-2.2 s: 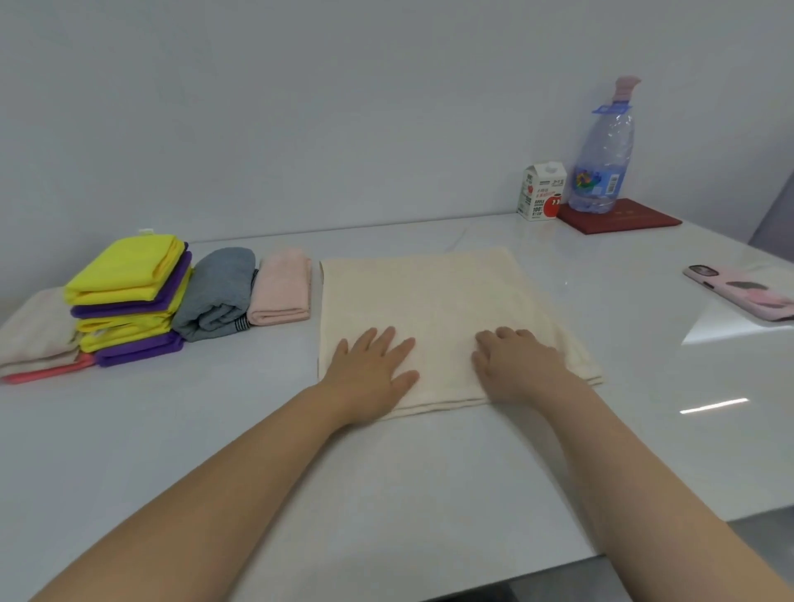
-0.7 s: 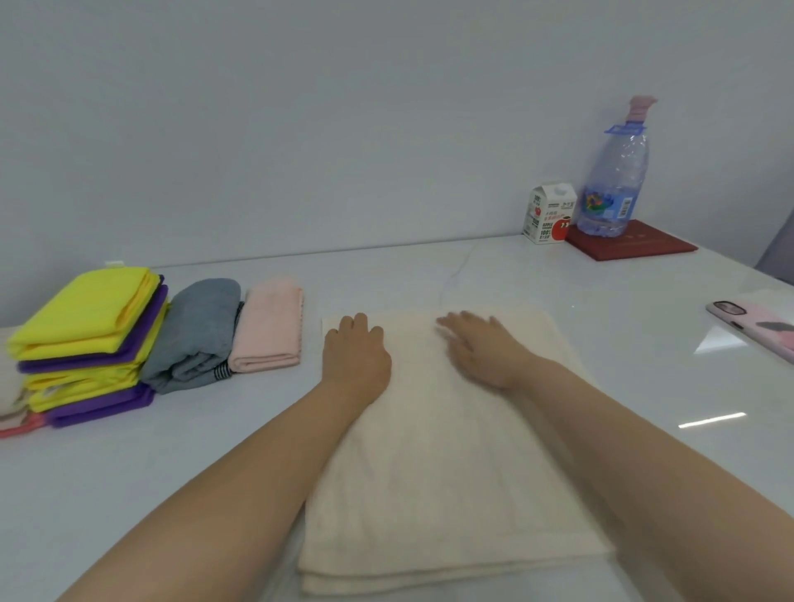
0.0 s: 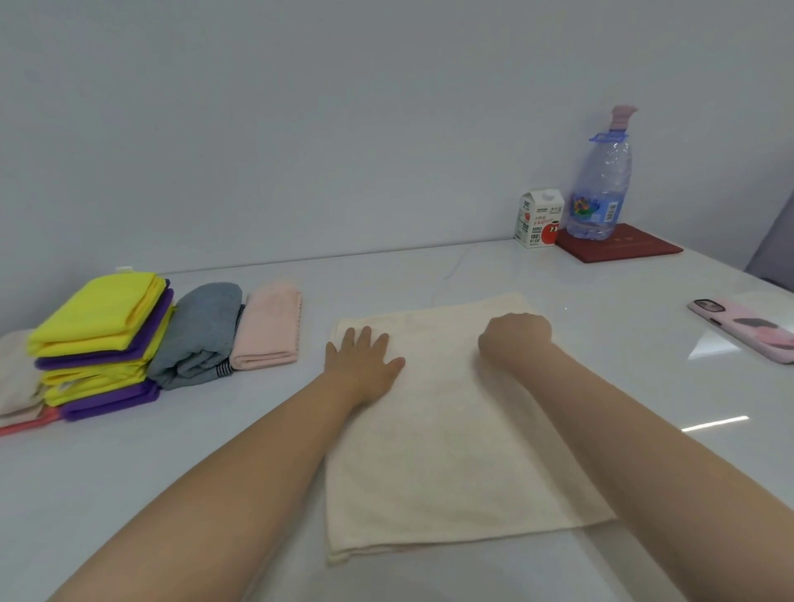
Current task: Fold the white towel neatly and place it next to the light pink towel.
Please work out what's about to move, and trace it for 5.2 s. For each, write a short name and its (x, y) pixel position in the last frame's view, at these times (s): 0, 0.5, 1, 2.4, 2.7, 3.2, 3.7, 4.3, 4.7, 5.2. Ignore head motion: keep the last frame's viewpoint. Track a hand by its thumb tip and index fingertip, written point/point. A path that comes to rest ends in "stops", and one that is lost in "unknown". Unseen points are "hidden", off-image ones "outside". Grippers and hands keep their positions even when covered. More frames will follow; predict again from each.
white towel with red lettering: (449, 410) (448, 410) (445, 412) (441, 355) (440, 360) (432, 379) (443, 381) (414, 456) (426, 443) (425, 435)
left hand: (400, 354)/(384, 328) (359, 328)/(347, 320) (339, 324)/(325, 323) (324, 369)/(343, 367) (332, 374)/(329, 393) (374, 341)/(372, 338) (404, 363)/(391, 331) (364, 350)/(365, 318) (378, 357)/(371, 327) (377, 339)/(346, 307)
right hand: (497, 336)/(498, 338) (507, 312)/(517, 311) (514, 294)/(518, 295) (556, 345)/(545, 343) (557, 370)/(555, 370) (502, 343)/(495, 325) (486, 345)/(500, 322) (416, 358)/(407, 324) (459, 317)/(465, 299) (449, 346)/(464, 345)

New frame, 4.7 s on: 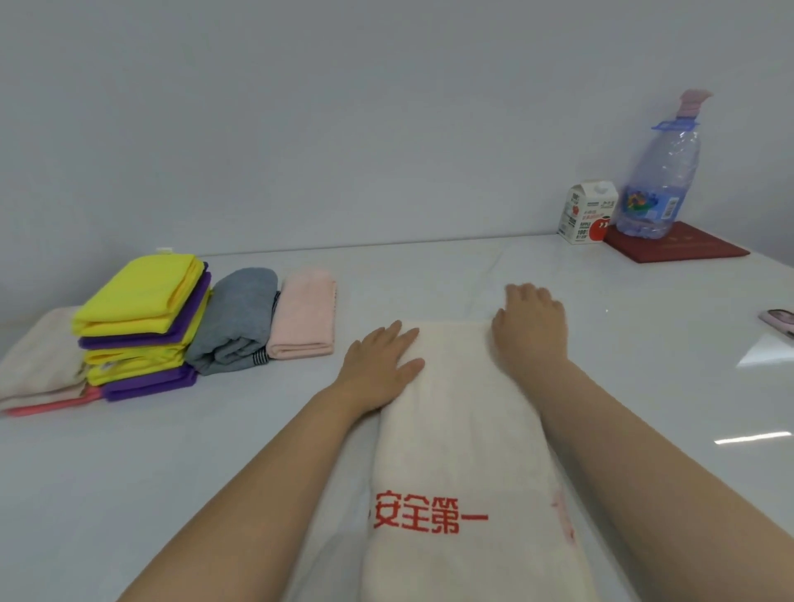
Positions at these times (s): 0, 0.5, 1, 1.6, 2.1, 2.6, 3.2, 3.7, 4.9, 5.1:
white towel with red lettering: (465, 447) (464, 438) (467, 430) (476, 428) (476, 428) (475, 407) (476, 387) (474, 385) (468, 402) (466, 392)
left hand: (418, 354)/(411, 321) (417, 334)/(384, 299) (409, 332)/(404, 326) (405, 323)/(404, 329) (406, 348)/(402, 316) (415, 333)/(413, 295) (427, 329)/(424, 335) (427, 348)/(416, 307) (444, 376)/(443, 342) (439, 376)/(433, 338)
right hand: (504, 316)/(511, 297) (492, 346)/(509, 346) (508, 345)/(515, 339) (518, 341)/(510, 333) (501, 350)/(510, 350) (503, 338)/(500, 321) (495, 338)/(507, 340) (512, 345)/(515, 309) (488, 369)/(481, 349) (492, 361)/(491, 344)

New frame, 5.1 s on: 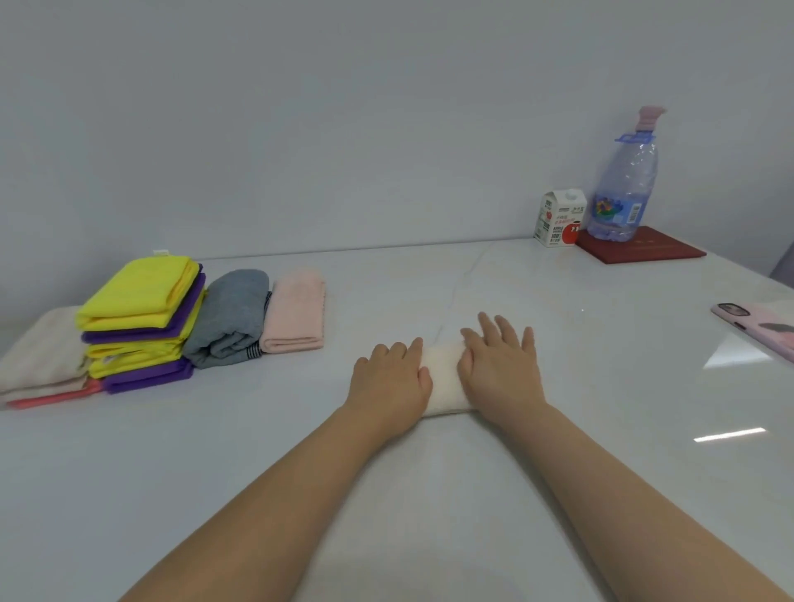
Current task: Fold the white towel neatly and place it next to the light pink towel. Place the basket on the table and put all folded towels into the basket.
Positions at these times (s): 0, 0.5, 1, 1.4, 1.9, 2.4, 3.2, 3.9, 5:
white towel with red lettering: (445, 379) (412, 339) (353, 315) (343, 306) (357, 301) stops
left hand: (420, 364)/(415, 331) (382, 362)/(388, 334) (313, 303)/(316, 297) (322, 312)/(324, 290) (315, 298)/(307, 274) (327, 277)/(310, 199) (339, 156)/(322, 109) (782, 292)/(744, 233) outside
right hand: (468, 349)/(468, 336) (399, 341)/(410, 336) (357, 305)/(356, 285) (351, 301)/(343, 279) (350, 287)/(353, 263) (378, 252)/(385, 204) (380, 150)/(398, 134) outside outside

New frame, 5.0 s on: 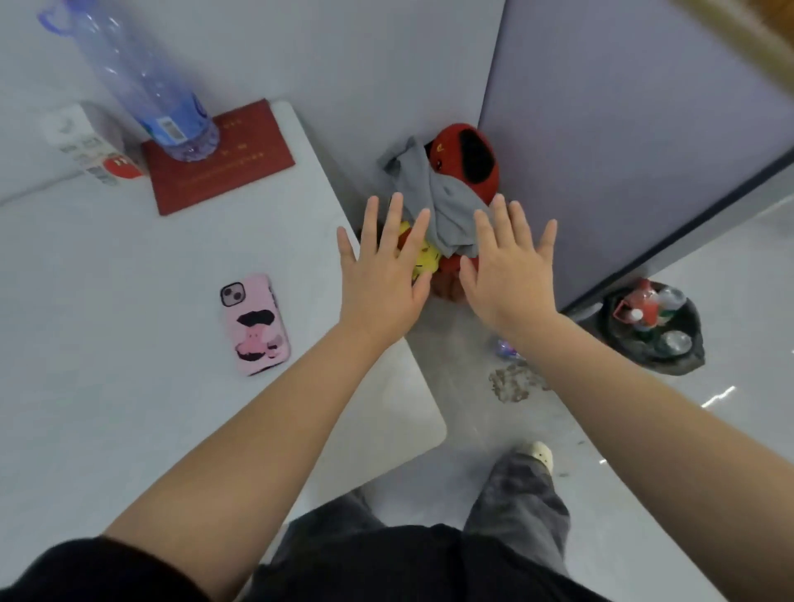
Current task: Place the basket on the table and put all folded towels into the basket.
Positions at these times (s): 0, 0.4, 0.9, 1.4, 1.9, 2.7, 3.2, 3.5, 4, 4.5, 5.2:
wicker basket: (763, 25) (763, 25) (763, 25) (763, 25) outside (659, 51) (551, 139) (364, 370) (112, 466) (8, 371) (8, 322)
left hand: (425, 268)/(419, 209) (551, 226)/(540, 167) (590, 64)/outside (744, 22)/outside outside outside outside outside outside outside outside
right hand: (467, 252)/(485, 207) (599, 194)/(605, 143) outside outside outside outside outside (675, 284)/(646, 215) (250, 418)/(196, 380) (25, 349)/(4, 321) outside

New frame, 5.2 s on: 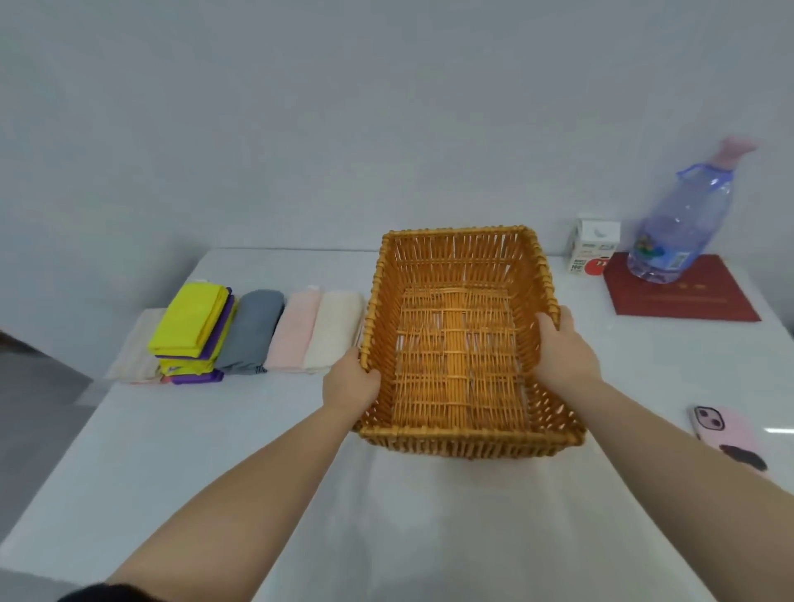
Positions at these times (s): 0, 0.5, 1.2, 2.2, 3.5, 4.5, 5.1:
stack of yellow and purple towels: (192, 329) (192, 329) (192, 329) (194, 330) (210, 259) (420, 290) (417, 303)
striped towel bundled with coral cloth: (136, 349) (136, 349) (136, 349) (142, 342) (170, 291) (325, 290) (339, 284)
left hand: (371, 368)/(372, 365) (321, 369)/(331, 363) (140, 335)/(136, 328) (148, 339)/(150, 344) (171, 290)/(183, 294) (319, 286)/(338, 287) (336, 280)/(343, 288)
right hand: (522, 359)/(538, 321) (391, 343)/(381, 308) (183, 319)/(214, 334) (178, 331)/(222, 339) (215, 264)/(218, 270) (420, 296)/(421, 302) (398, 299)/(403, 278)

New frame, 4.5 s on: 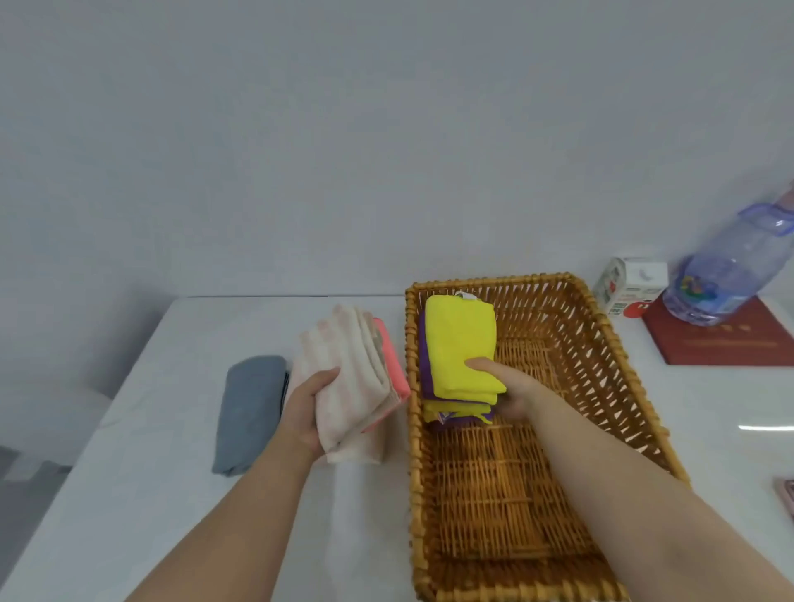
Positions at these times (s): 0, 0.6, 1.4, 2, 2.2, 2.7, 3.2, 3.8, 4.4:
white towel with red lettering: (360, 447) (360, 447) (360, 447) (360, 447) (360, 447) (360, 447) (360, 447) (352, 412) (394, 363)
stack of yellow and purple towels: (458, 356) (455, 373) (462, 365) stops
striped towel bundled with coral cloth: (351, 376) (370, 368) (573, 348) (525, 367) (528, 371) (535, 371) stops
light pink towel: (295, 379) (295, 379) (295, 379) (295, 379) (295, 379) (295, 379) (295, 379) (308, 414) (333, 420)
left hand: (343, 371)/(364, 366) (367, 364)/(372, 368) (485, 348)/(469, 315) (479, 356)/(463, 323) (481, 357)/(466, 323) (475, 349)/(461, 310) (309, 418)/(313, 386) (297, 411)/(303, 398) (342, 422)/(304, 411)
right hand: (463, 368)/(457, 368) (433, 370)/(433, 339) (593, 344)/(601, 324) (543, 359)/(544, 322) (514, 371)/(512, 344) (512, 339)/(515, 324) (341, 398)/(365, 368) (336, 413)/(366, 422) (397, 370)/(392, 374)

